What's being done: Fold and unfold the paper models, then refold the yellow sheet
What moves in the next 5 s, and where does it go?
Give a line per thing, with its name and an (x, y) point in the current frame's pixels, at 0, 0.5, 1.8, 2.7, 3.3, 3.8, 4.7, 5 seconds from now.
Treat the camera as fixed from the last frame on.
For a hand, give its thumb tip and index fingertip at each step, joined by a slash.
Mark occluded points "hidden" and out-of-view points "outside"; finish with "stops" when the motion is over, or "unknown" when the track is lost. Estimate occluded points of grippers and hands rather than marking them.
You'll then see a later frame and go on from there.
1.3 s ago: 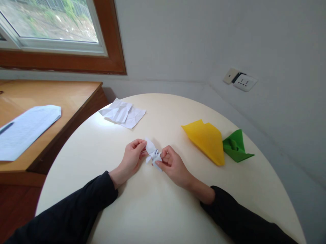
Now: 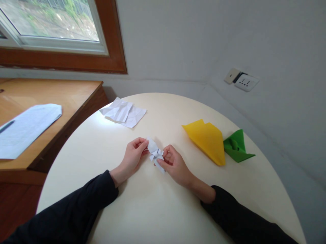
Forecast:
small white paper crane: (156, 155) (158, 154) (158, 155) (158, 155) (159, 155) (177, 171) (197, 151) (199, 154)
left hand: (150, 141)/(148, 145) (152, 144)/(150, 148) (154, 147)/(151, 152) (155, 148)/(152, 152) (154, 146)/(151, 150) (155, 147)/(154, 151) (154, 148)/(153, 154) (154, 149)/(153, 154)
right hand: (156, 160)/(165, 158) (158, 157)/(166, 155) (158, 155)/(166, 156) (157, 156)/(166, 156) (158, 158)/(167, 155) (178, 175)/(185, 175) (201, 155)/(203, 154) (200, 154)/(203, 153)

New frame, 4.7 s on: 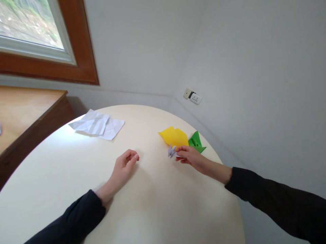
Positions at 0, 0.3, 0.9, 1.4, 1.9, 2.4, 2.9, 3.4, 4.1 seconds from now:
yellow paper airplane: (175, 138) (175, 138) (175, 138) (175, 138) (175, 138) (173, 139) (173, 136) (172, 130) (134, 141)
right hand: (175, 154)/(177, 153) (175, 154)/(177, 153) (183, 155)/(187, 155) (190, 146)/(192, 149) (188, 153)/(192, 156) (183, 154)/(184, 155) (183, 147)/(184, 149) (180, 142)/(181, 144) (144, 157)/(142, 159)

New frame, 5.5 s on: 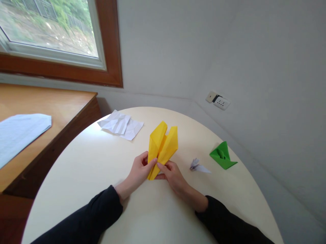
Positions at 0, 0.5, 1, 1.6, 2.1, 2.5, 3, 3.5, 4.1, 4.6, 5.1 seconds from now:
yellow paper airplane: (162, 146) (160, 147) (162, 147) (155, 146) (153, 148) (155, 152) (156, 152) (156, 152) (154, 152) (153, 154) (151, 156)
left hand: (159, 159)/(157, 160) (151, 151)/(150, 149) (158, 161)/(152, 155) (153, 159)/(147, 145) (148, 162)/(147, 145) (149, 166)/(147, 147) (146, 177)/(151, 174) (144, 174)/(147, 175) (142, 173)/(144, 174) (150, 176)/(149, 177) (149, 176)/(148, 181)
right hand: (156, 162)/(151, 162) (159, 162)/(154, 160) (158, 163)/(154, 160) (152, 174)/(154, 175) (157, 172)/(148, 166) (157, 172)/(146, 168) (155, 174)/(146, 167) (153, 174)/(148, 171) (156, 169)/(157, 161) (153, 172)/(155, 168) (155, 174)/(155, 173)

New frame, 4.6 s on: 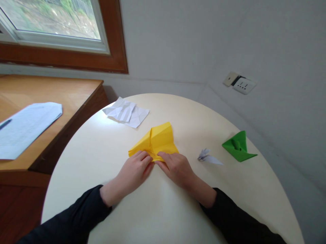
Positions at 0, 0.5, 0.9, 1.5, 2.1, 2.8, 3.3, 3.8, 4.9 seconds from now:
yellow paper airplane: (156, 142) (154, 143) (155, 144) (155, 146) (155, 145) (159, 143) (164, 141) (157, 128) (144, 183)
left hand: (153, 163)/(152, 165) (152, 163)/(151, 168) (153, 162)/(152, 167) (142, 147)/(142, 139) (137, 151)/(143, 137) (140, 153)/(147, 141) (137, 148)/(144, 141) (140, 142)/(142, 142) (145, 158)/(145, 153)
right hand: (156, 160)/(159, 156) (159, 162)/(159, 161) (159, 160)/(162, 157) (168, 162)/(160, 156) (162, 164)/(151, 156) (170, 158)/(159, 147) (167, 164)/(161, 159) (165, 163)/(158, 154) (157, 167)/(153, 153)

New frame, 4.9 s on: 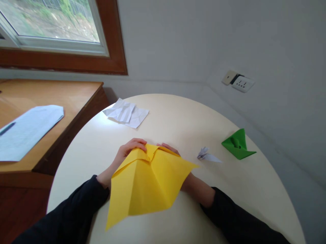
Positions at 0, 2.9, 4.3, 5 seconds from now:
yellow paper airplane: (145, 182) (143, 130) (164, 144) (170, 150)
left hand: (145, 157)/(145, 152) (148, 148)/(145, 154) (148, 158)/(146, 150) (146, 161)/(149, 152)
right hand: (157, 166)/(153, 152) (147, 184)/(143, 159) (149, 190)/(146, 164) (150, 187)/(149, 160)

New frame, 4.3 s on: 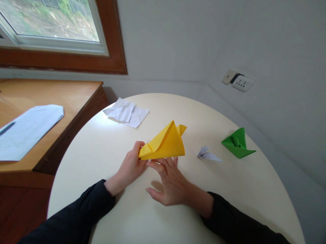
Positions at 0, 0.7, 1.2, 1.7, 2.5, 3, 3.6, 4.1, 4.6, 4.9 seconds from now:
yellow paper airplane: (164, 143) (170, 149) (176, 140) (210, 95) (201, 126) (204, 130) stops
left hand: (148, 157)/(147, 149) (146, 160)/(150, 152) (151, 157)/(148, 143) (151, 156)/(148, 142) (150, 155)/(147, 142) (149, 153)/(146, 141) (146, 189)/(153, 161) (148, 188)/(154, 165) (148, 188)/(154, 165) unknown
right hand: (150, 188)/(146, 163) (151, 186)/(150, 159) (158, 176)/(158, 154) (202, 121)/(206, 117) (199, 131)/(209, 135) (207, 122)/(214, 123) (169, 195)/(162, 164) (167, 193)/(160, 168) unknown

